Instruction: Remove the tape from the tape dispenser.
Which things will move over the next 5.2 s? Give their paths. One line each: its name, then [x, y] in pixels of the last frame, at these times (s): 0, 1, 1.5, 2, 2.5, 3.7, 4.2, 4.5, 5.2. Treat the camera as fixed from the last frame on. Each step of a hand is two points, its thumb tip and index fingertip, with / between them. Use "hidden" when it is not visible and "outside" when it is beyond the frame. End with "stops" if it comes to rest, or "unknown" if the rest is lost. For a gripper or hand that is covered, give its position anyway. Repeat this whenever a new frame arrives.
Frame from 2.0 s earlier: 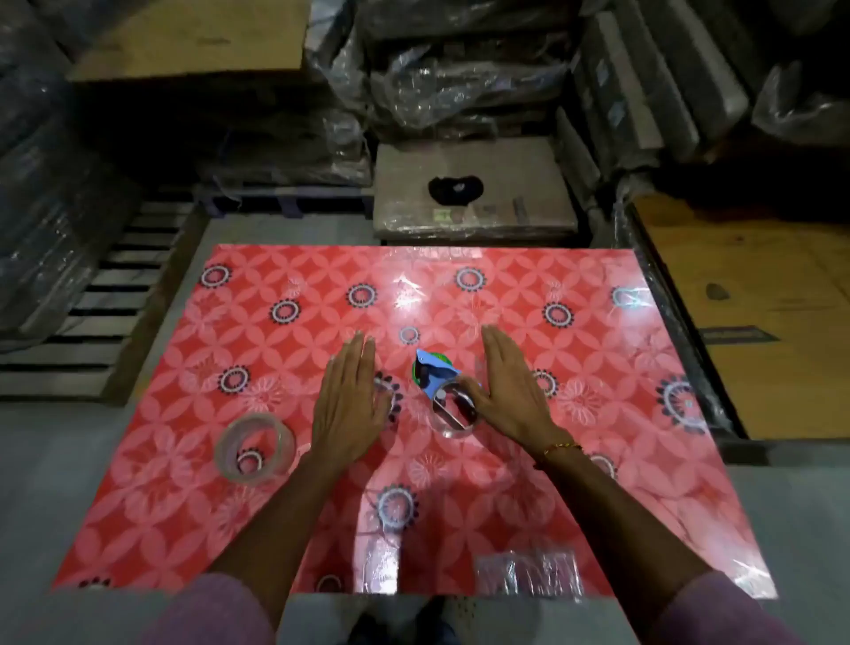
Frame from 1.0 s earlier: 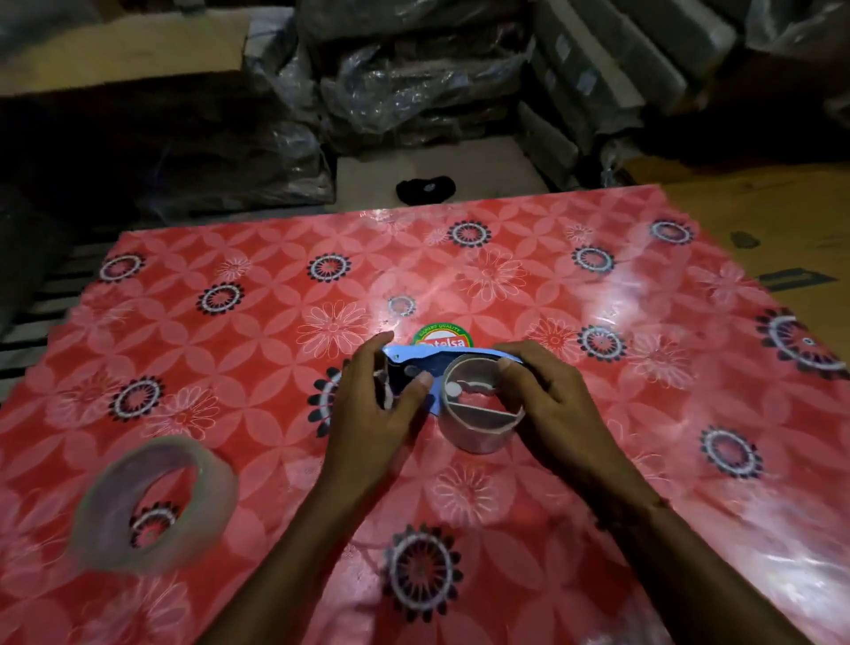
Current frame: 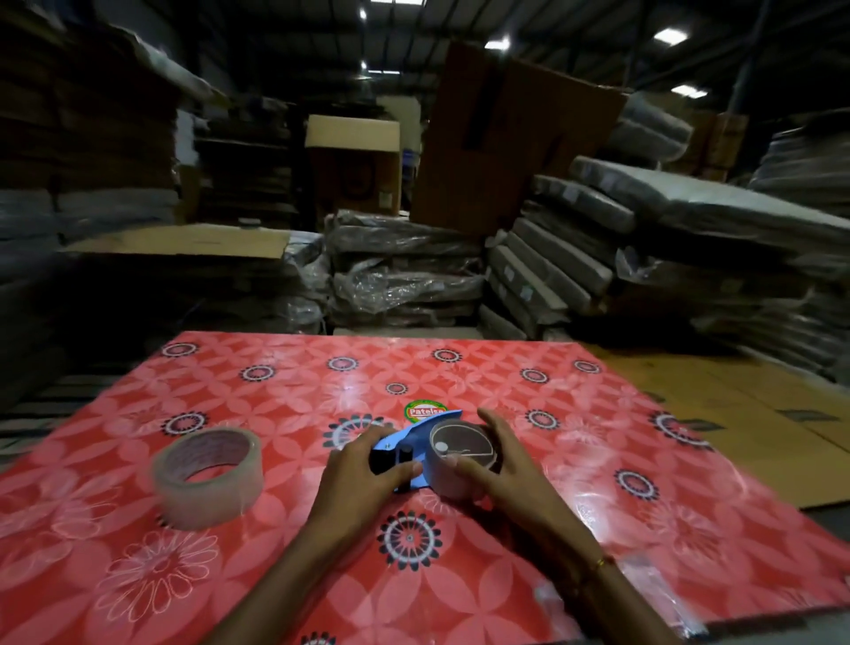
blue tape dispenser: [420, 448] [408, 442] [410, 443] [417, 435] [419, 420] [417, 429] stops
nearly empty tape roll: [462, 459] [452, 459] [455, 448] [499, 417] [489, 431] [425, 440] [427, 439] [433, 432] [434, 453]
left hand: [421, 474]/[410, 445] [412, 458]/[385, 455] [411, 456]/[391, 441] [407, 442]/[385, 424] [407, 420]/[382, 395] [428, 484]/[407, 414] [415, 482]/[404, 415] [434, 467]/[406, 411] [402, 444]/[400, 435]
right hand: [443, 462]/[467, 408] [431, 496]/[469, 404] [437, 489]/[476, 402] [498, 433]/[527, 390] [511, 427]/[491, 426] [401, 484]/[429, 415] [406, 489]/[443, 410] [428, 463]/[452, 410] [463, 442]/[461, 415]

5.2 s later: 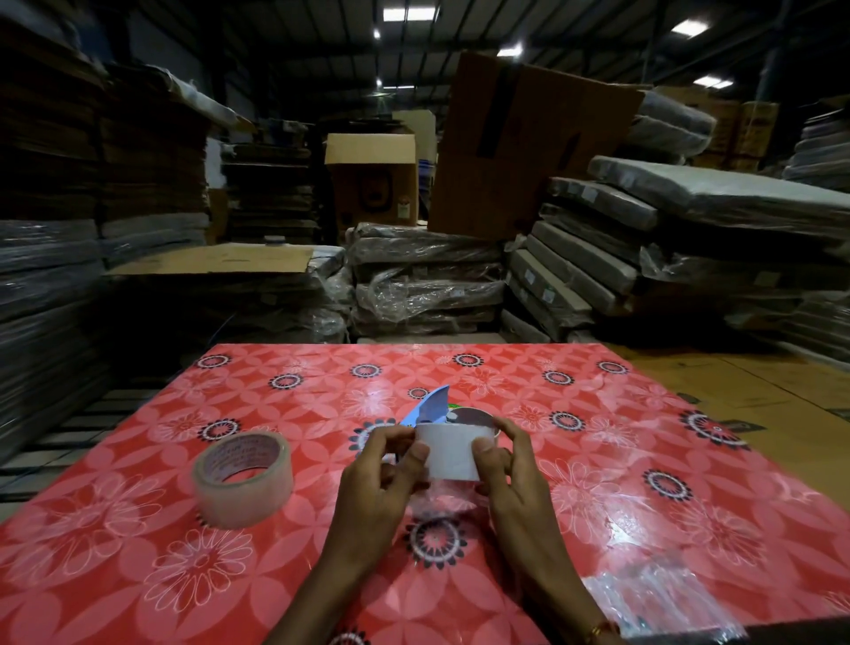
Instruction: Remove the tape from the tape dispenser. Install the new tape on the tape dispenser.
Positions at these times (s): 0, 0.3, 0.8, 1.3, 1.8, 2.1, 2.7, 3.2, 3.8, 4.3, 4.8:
nearly empty tape roll: [454, 451] [444, 446] [444, 445] [452, 455] [556, 455] [598, 470] stops
full clear tape roll: [243, 477] [243, 477] [243, 477] [243, 477] [243, 477] [243, 477] [243, 477] [247, 477] [401, 457] [414, 471] [402, 475]
left hand: [423, 443]/[421, 435] [429, 449]/[435, 436] [448, 488]/[427, 408] [447, 502]/[432, 424] [442, 481]/[439, 465] [433, 479]/[429, 468] [398, 455]/[399, 440] [277, 493]/[232, 418] [403, 457]/[386, 421] [402, 478]/[377, 398] [376, 480]/[382, 431]
right hand: [483, 440]/[481, 415] [471, 448]/[471, 431] [428, 488]/[468, 401] [426, 495]/[462, 410] [538, 469]/[582, 399] [582, 479]/[621, 418] [418, 487]/[420, 449] [414, 497]/[416, 465] [396, 506]/[423, 426] [409, 517]/[453, 414] [400, 508]/[441, 426]

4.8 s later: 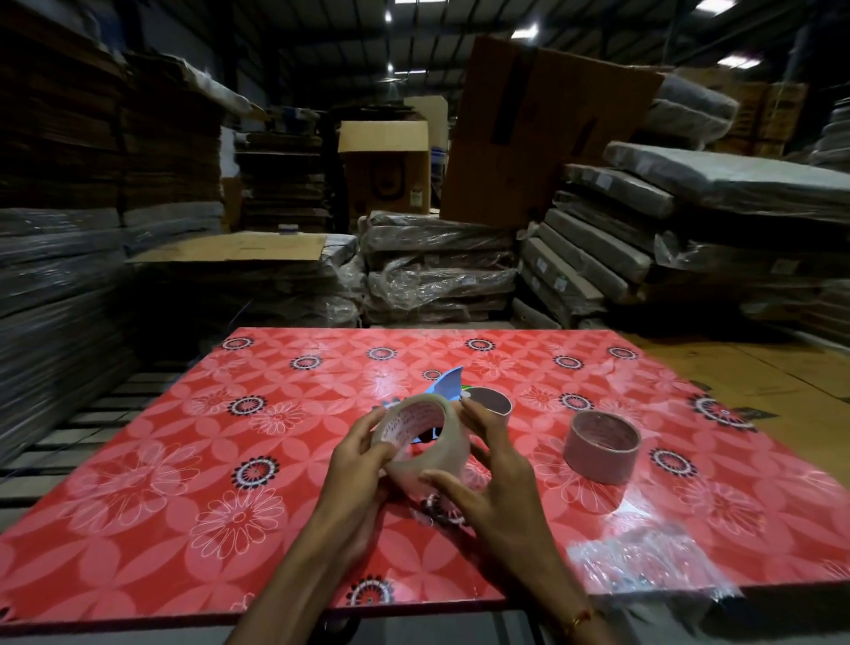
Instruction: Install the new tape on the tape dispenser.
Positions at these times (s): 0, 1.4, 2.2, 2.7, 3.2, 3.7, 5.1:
full clear tape roll: [421, 444] [425, 452] [434, 456] [442, 456] [442, 456] [439, 460] [451, 453]
left hand: [396, 450]/[402, 405] [395, 445]/[414, 405] [415, 454]/[429, 439] [392, 454]/[427, 444] [400, 439]/[426, 440] [417, 464]/[438, 452] [420, 445]/[449, 420]
right hand: [420, 473]/[457, 400] [426, 471]/[431, 427] [425, 471]/[431, 431] [445, 471]/[448, 424] [452, 465]/[448, 417] [418, 477]/[443, 428] [425, 469]/[453, 420]

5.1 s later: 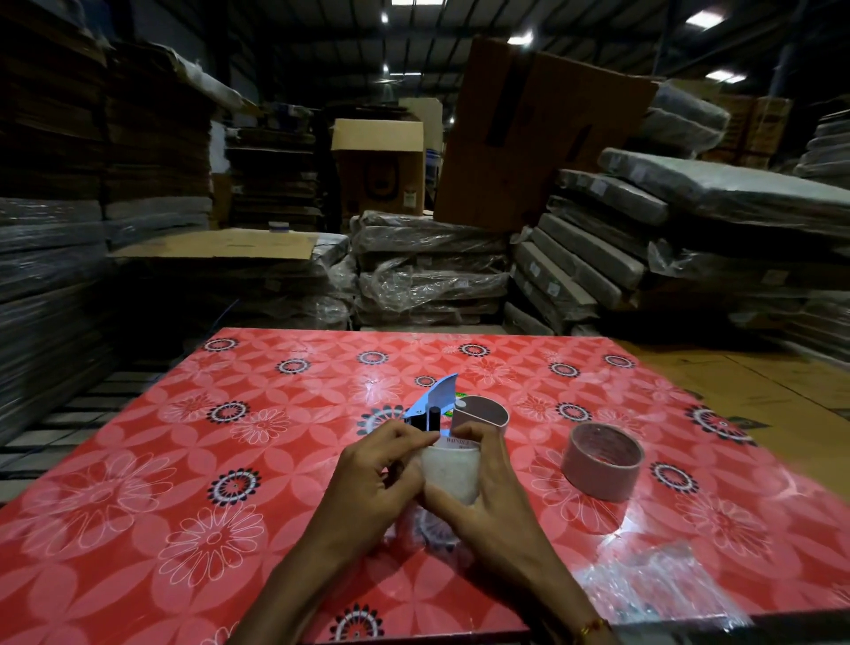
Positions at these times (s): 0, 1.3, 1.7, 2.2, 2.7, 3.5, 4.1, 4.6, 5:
full clear tape roll: [446, 469] [443, 465] [447, 461] [459, 447] [456, 447] [454, 451] [454, 452] [459, 457] [455, 459]
left hand: [413, 460]/[444, 433] [416, 478]/[442, 420] [406, 466]/[434, 410] [437, 442]/[428, 454] [418, 430]/[422, 444] [408, 414]/[414, 427] [412, 432]/[416, 440] [415, 452]/[421, 442] [403, 445]/[411, 453]
right hand: [417, 487]/[448, 433] [445, 459]/[451, 448] [446, 454]/[456, 447] [461, 437]/[461, 439] [459, 435]/[462, 432] [451, 440]/[461, 440] [451, 443]/[458, 443] [455, 457]/[471, 443] [452, 457]/[467, 441]

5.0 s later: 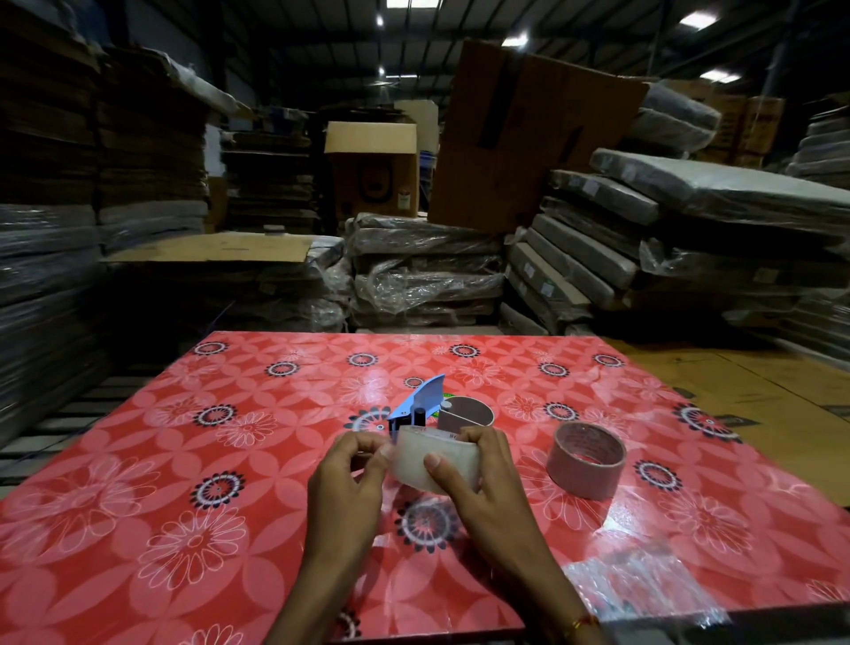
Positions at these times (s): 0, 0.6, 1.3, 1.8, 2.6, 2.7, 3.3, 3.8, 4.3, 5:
blue tape dispenser: [436, 410] [436, 410] [436, 410] [436, 410] [433, 419] [432, 418] [412, 449] [397, 467] stops
full clear tape roll: [437, 460] [438, 460] [435, 460] [434, 457] [486, 426] [488, 423] [491, 419] [453, 431] [438, 450] [450, 467]
left hand: [385, 446]/[393, 454] [373, 445]/[382, 451] [363, 432]/[373, 444] [368, 428]/[371, 439] [403, 425]/[406, 394] [419, 432]/[418, 395] [429, 476]/[407, 451] [432, 492]/[387, 410] [423, 495]/[385, 416] [421, 497]/[386, 418]
right hand: [433, 458]/[450, 442] [438, 451]/[450, 442] [436, 457]/[447, 446] [440, 446]/[441, 446] [486, 427]/[495, 450] [488, 425]/[499, 443] [485, 429]/[501, 437] [436, 449]/[465, 447] [423, 471]/[440, 453] [398, 428]/[405, 420]

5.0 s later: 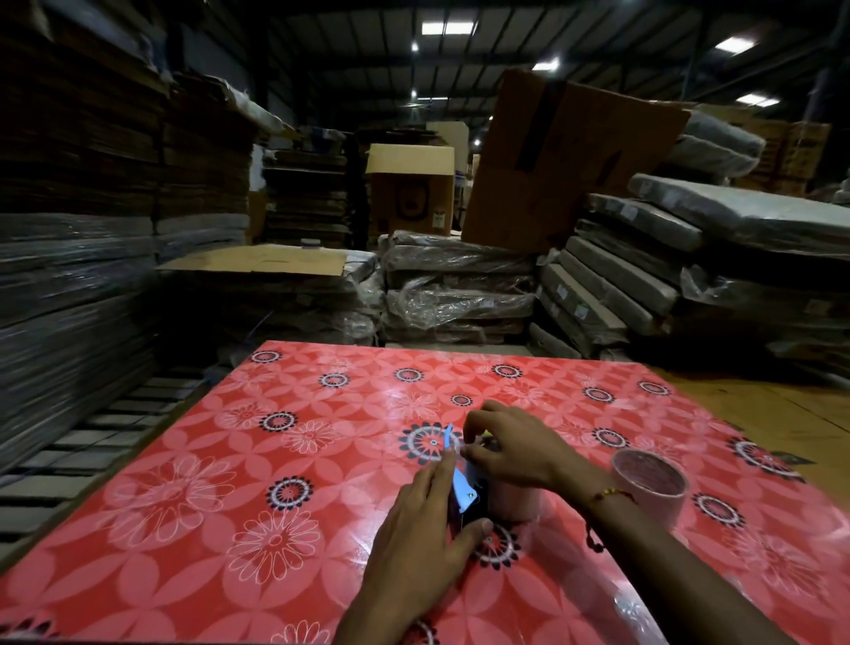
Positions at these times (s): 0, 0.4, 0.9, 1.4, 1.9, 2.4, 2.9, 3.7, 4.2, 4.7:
full clear tape roll: [510, 487] [508, 489] [506, 495] [502, 499] [507, 503] [508, 510] [506, 521] [507, 525] [509, 524] [509, 515]
left hand: [489, 515]/[453, 435] [489, 511]/[454, 432] [444, 495]/[438, 438] [458, 496]/[437, 440] [450, 492]/[445, 455] [441, 494]/[453, 451] [441, 494]/[448, 450] [433, 493]/[453, 447] [427, 491]/[426, 445] [422, 475]/[428, 441]
right hand: [459, 445]/[464, 437] [456, 450]/[465, 452] [461, 462]/[454, 468] [451, 462]/[449, 468] [457, 459]/[455, 460] [449, 455]/[452, 458] [453, 456]/[449, 459] [460, 459]/[452, 466] [448, 457]/[445, 460] [449, 453]/[441, 457]

